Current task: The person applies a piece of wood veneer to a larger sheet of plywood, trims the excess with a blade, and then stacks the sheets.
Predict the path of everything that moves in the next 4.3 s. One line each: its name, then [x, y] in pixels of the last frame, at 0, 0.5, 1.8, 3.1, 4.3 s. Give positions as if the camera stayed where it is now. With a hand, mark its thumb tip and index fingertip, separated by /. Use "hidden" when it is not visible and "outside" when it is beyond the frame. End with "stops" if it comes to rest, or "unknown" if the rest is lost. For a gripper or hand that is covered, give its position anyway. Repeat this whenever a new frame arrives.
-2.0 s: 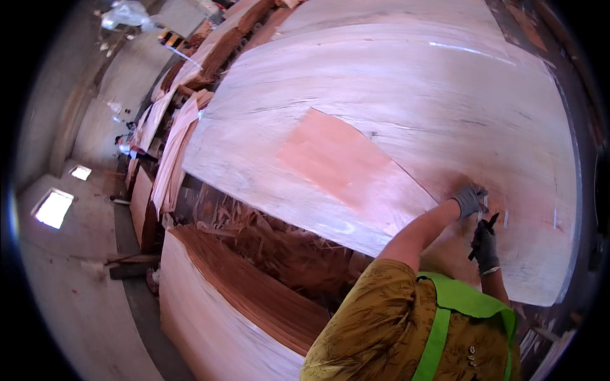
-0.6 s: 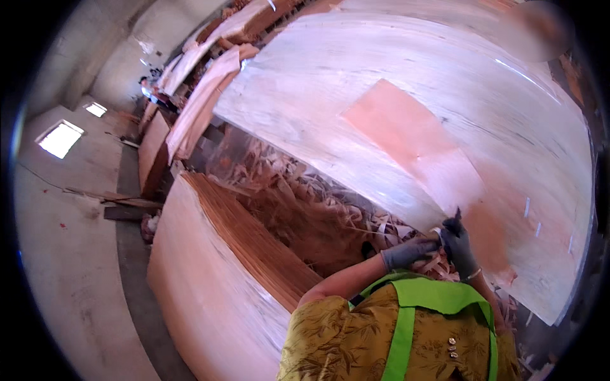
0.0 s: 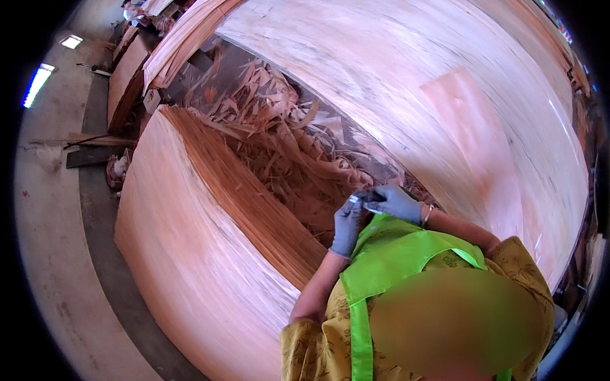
black utility knife: [374, 197] [321, 127] [281, 21] hidden hidden
white tape strip: [360, 201] [310, 131] [275, 20] [269, 11] [269, 11]
left hand: [361, 201]/[367, 195] [278, 127]/[282, 121] [264, 29]/[271, 19] [265, 22]/[271, 11] [228, 147]/[223, 142]
right hand: [369, 207]/[374, 203] [317, 133]/[323, 132] [275, 26]/[277, 29] outside [214, 2]/[214, 8]

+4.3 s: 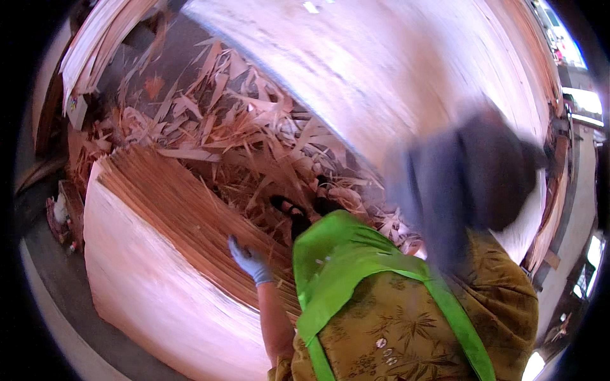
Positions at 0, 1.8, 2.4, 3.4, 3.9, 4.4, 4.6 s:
black utility knife: hidden hidden [322, 147] [329, 130] [344, 12] [312, 69] [334, 70]
tapered veneer scrap: hidden [325, 152] [307, 228] [250, 97] outside [264, 47] [282, 62]
left hand: [248, 244]/[232, 234] [319, 161]/[313, 158] [304, 234]/[309, 215] [204, 90]/[210, 83] outside [235, 27]/[241, 31] [268, 52]/[280, 48]
right hand: [511, 188]/[482, 210] [369, 62]/[358, 47] [324, 157]/[305, 144] [319, 144]/[327, 142] [327, 17]/[332, 19] [304, 62]/[309, 68] [322, 62]/[313, 70]

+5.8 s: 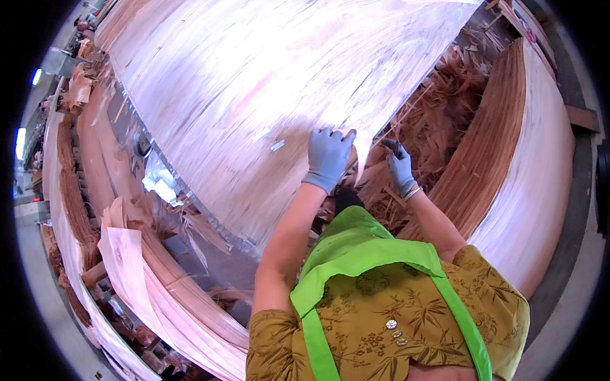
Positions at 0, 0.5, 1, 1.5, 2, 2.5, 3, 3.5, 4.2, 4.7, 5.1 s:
black utility knife: [392, 146] [360, 170] [363, 196] [305, 144] [328, 173] [316, 170] [313, 163] [288, 173] [244, 211] [296, 197] [309, 182]
tapered veneer scrap: [360, 148] [309, 186] [259, 222] [196, 238] [256, 234] [259, 235] [267, 228] [258, 236] [249, 238] stops
left hand: [345, 144]/[352, 136] [294, 189]/[303, 175] [246, 196]/[250, 186] [207, 225]/[207, 217] [258, 234]/[242, 237] [273, 222]/[245, 223] [283, 209]/[255, 208] [265, 219]/[251, 215] [261, 223]/[248, 220] stops
right hand: [388, 155]/[383, 141] [347, 179]/[347, 178] [356, 202]/[356, 199] [302, 155]/[301, 154] [326, 180]/[326, 174] [316, 178]/[319, 169] [315, 172]/[314, 164] [292, 179]/[285, 171] [253, 207]/[250, 204] [307, 197]/[299, 191] [316, 186]/[315, 182]

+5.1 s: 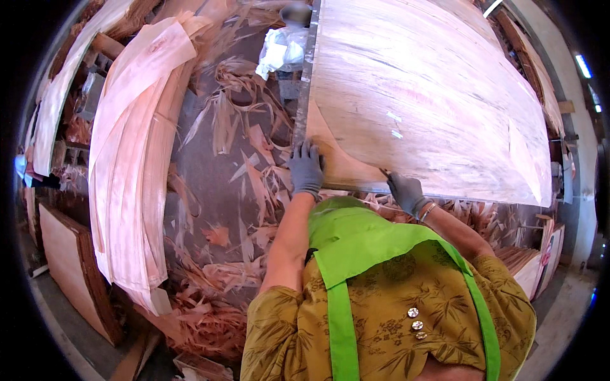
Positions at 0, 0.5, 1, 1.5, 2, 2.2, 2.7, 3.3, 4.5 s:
black utility knife: [387, 175] [321, 166] [313, 167] [342, 168] [391, 168] [388, 177] [381, 182] [449, 212] [408, 168]
triangular veneer offcut: hidden hidden hidden hidden hidden hidden [322, 125] [322, 125] [399, 159]
left hand: [322, 158]/[315, 148] [301, 156]/[310, 153] [303, 161]/[310, 153] [303, 164]/[309, 154] [302, 165]/[310, 152] [301, 165]/[309, 152] [300, 166]/[307, 153] [303, 164]/[309, 151] [309, 154]/[310, 150]
right hand: [389, 182]/[390, 180] [332, 172]/[330, 168] [325, 173]/[323, 170] [356, 170]/[356, 168] [390, 180]/[395, 169] [382, 187]/[390, 177] [380, 191]/[385, 184] [438, 215]/[442, 211] [403, 175]/[406, 173]

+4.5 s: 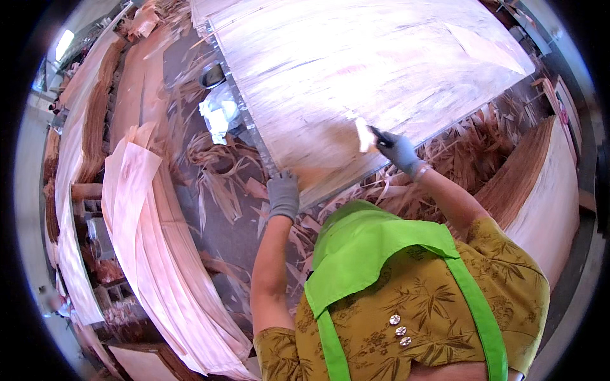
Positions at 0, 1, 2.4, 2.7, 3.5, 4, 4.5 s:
black utility knife: [379, 136] [403, 20] outside outside [362, 169] [360, 189] [316, 171]
white tape strip: hidden outside outside [385, 15] [338, 167] [345, 188] [300, 176]
left hand: [293, 182]/[292, 178] [294, 164]/[281, 153] outside outside [312, 181]/[319, 174] [324, 185]/[340, 179] [278, 178]/[282, 154]
right hand: [379, 146]/[381, 141] [398, 23]/[396, 21] outside outside [344, 176]/[344, 180] [345, 193]/[348, 201] [307, 182]/[309, 186]

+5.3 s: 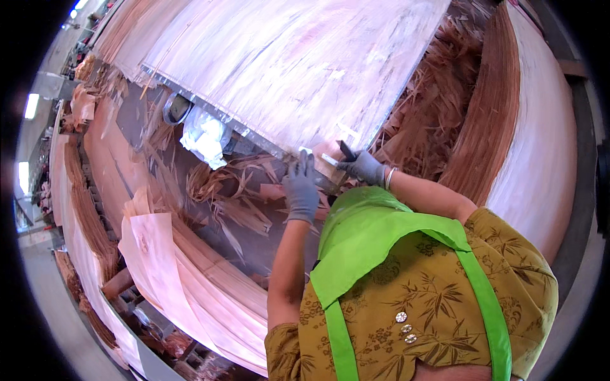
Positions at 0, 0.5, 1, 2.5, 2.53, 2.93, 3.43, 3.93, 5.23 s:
black utility knife: [347, 152] [354, 164] [356, 142] [335, 80] [333, 79] [291, 58] [253, 61] [250, 60] [443, 97]
white tape strip: [333, 161] [340, 164] [344, 131] [321, 83] [320, 82] [276, 59] [238, 63] hidden [255, 57]
left hand: [308, 179]/[310, 156] [331, 183]/[338, 165] [326, 177]/[330, 157] [257, 75]/[233, 64] [256, 73]/[232, 62] [254, 74]/[248, 69] [247, 71]/[235, 64] [255, 75]/[248, 66] [410, 62]/[402, 45]
right hand: [333, 168]/[338, 169] [343, 172]/[348, 178] [349, 154]/[350, 155] [329, 87]/[329, 89] [327, 87]/[327, 89] [285, 65]/[288, 65] [248, 68]/[252, 66] [248, 64]/[244, 60] [443, 100]/[439, 98]

